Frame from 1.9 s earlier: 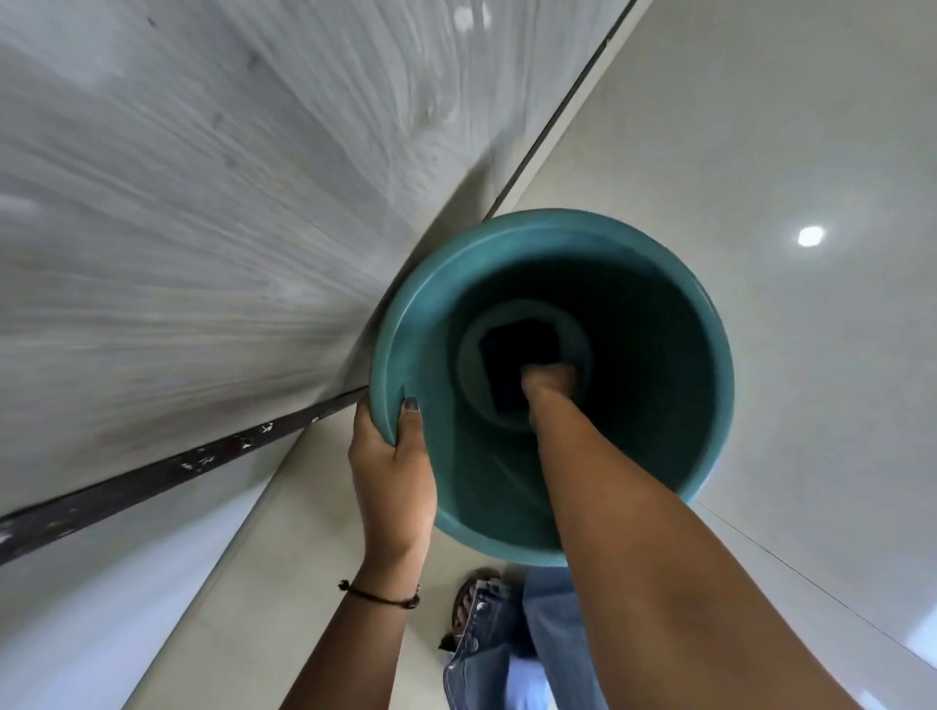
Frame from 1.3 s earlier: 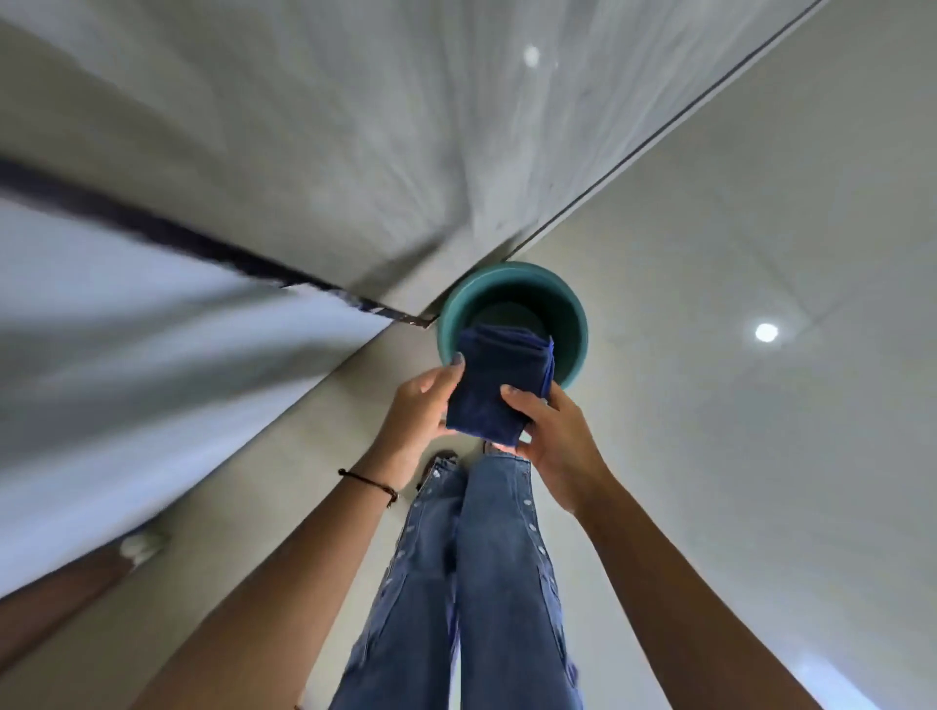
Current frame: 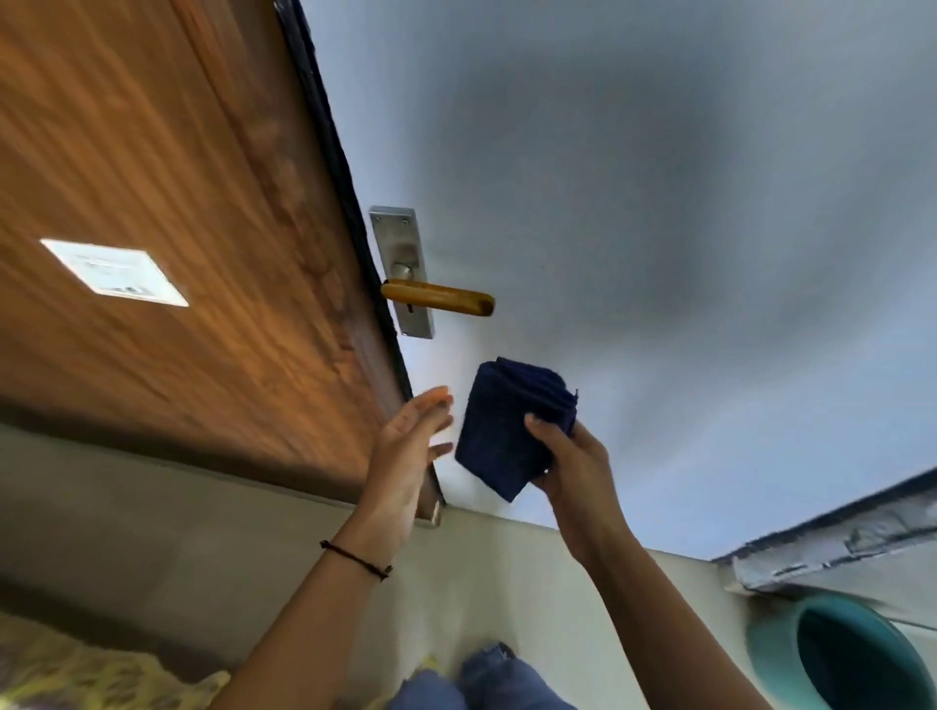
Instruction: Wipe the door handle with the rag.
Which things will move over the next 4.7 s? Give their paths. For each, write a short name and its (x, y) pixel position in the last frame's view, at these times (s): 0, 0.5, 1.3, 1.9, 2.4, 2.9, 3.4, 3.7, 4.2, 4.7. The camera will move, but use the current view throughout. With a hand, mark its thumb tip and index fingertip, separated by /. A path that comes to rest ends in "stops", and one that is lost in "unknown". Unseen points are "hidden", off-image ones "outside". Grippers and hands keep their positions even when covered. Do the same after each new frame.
dark blue folded rag: (512, 426) (438, 268) (435, 301) (423, 297) (448, 307) (467, 324) (445, 318) (420, 313) (474, 319) (454, 316)
left hand: (447, 407)/(455, 389) (340, 264)/(277, 215) (340, 278)/(286, 220) (338, 277)/(284, 222) (342, 282)/(288, 225) stops
right hand: (526, 425)/(521, 405) (436, 289)/(443, 258) (436, 315)/(431, 272) (426, 311)/(408, 273) (445, 314)/(444, 278) (467, 313)/(479, 296) (447, 313)/(447, 288) (421, 306)/(414, 282) (461, 313)/(461, 299) (439, 304)/(438, 298)

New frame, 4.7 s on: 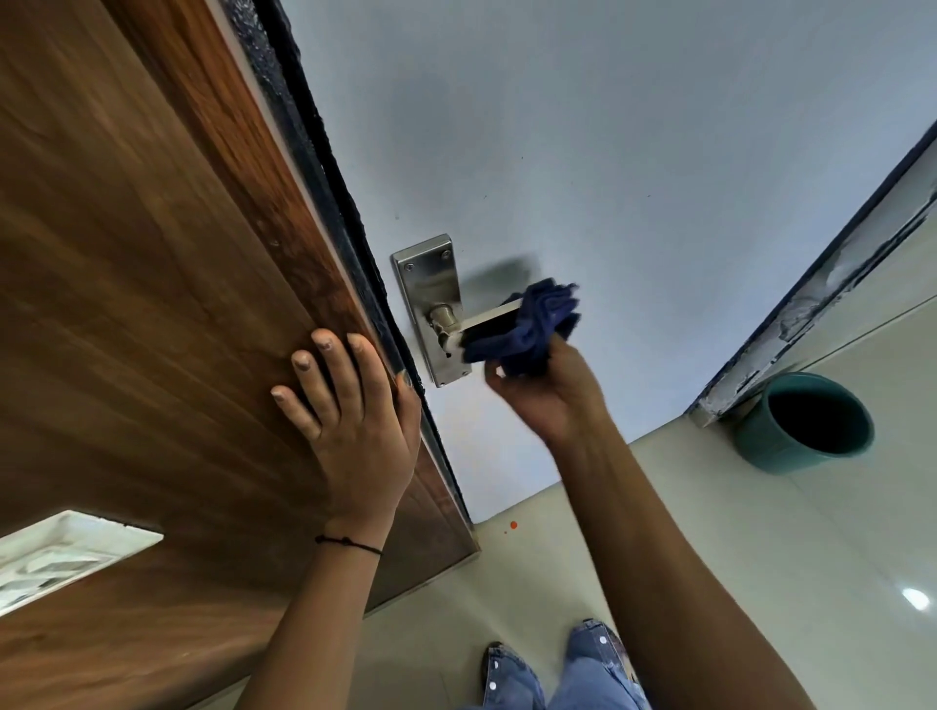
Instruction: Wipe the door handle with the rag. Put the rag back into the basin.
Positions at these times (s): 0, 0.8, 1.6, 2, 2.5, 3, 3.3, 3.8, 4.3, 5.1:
dark blue folded rag: (527, 329) (586, 295) (556, 315) (527, 335) (500, 348) (716, 319) outside outside outside (774, 432)
left hand: (395, 370)/(343, 332) (393, 370)/(343, 332) (393, 372)/(348, 332) (394, 370)/(345, 330) (393, 370)/(343, 327) (604, 319)/(531, 260) (930, 321)/outside outside (918, 368)/(920, 372) (769, 434)/(762, 437)
right hand: (512, 324)/(513, 319) (590, 280)/(585, 271) (552, 293)/(540, 274) (532, 316)/(518, 288) (513, 339)/(488, 321) (755, 305)/(729, 275) outside outside outside (785, 442)/(781, 446)

